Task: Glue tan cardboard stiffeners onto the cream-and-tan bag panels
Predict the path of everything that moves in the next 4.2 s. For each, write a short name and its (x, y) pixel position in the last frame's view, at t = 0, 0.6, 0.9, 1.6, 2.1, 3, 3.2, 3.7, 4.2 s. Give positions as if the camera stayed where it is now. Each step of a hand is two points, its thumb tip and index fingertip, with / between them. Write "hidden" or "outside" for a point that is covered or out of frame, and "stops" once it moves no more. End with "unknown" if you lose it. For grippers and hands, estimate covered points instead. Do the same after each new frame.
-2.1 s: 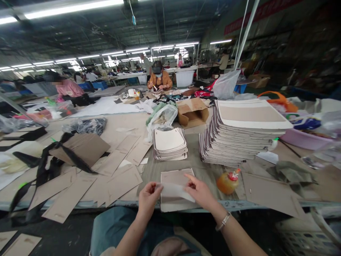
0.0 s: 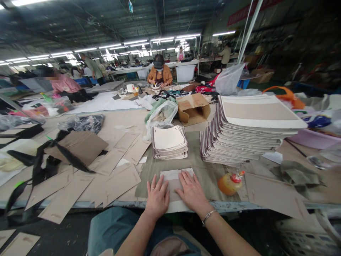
cream-and-tan bag panel: (174, 191) (174, 191) (187, 186) (175, 193) (175, 203) (251, 131) (253, 124) (255, 114) (255, 114)
white reinforcement strip: (174, 175) (174, 175) (178, 172) (174, 173) (176, 174) (250, 102) (249, 101) stops
left hand: (166, 192)/(169, 183) (167, 193)/(169, 183) (165, 193)/(168, 182) (161, 189)/(160, 181) (153, 183)/(159, 178) (165, 182)/(174, 178) (169, 199)/(170, 195) (159, 192)/(163, 192) (159, 192)/(163, 193)
right hand: (177, 189)/(179, 174) (176, 189)/(178, 173) (165, 191)/(169, 174) (189, 175)/(189, 170) (196, 180)/(196, 170) (294, 135)/(291, 121) unknown

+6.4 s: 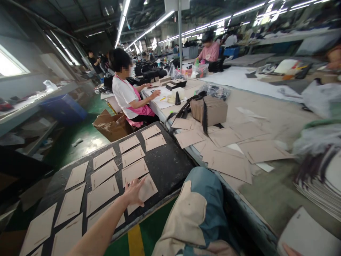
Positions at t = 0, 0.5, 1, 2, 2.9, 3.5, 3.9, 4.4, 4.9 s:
tan cardboard stiffener: (142, 193) (188, 212) outside outside outside outside outside outside outside

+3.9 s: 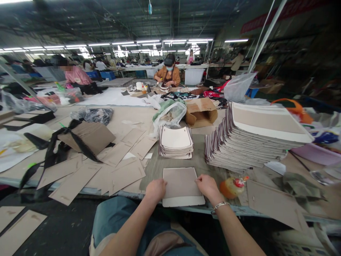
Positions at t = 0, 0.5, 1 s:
left hand: (165, 182)/(162, 186) (165, 183)/(162, 186) (165, 185)/(166, 176)

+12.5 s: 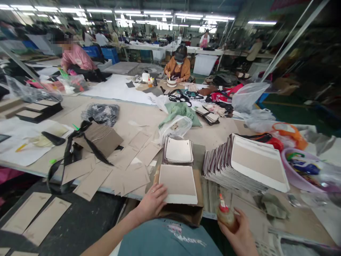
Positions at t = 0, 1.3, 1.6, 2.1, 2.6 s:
glue bottle with red nozzle: hidden (176, 181) (175, 181) (190, 183) (202, 189)

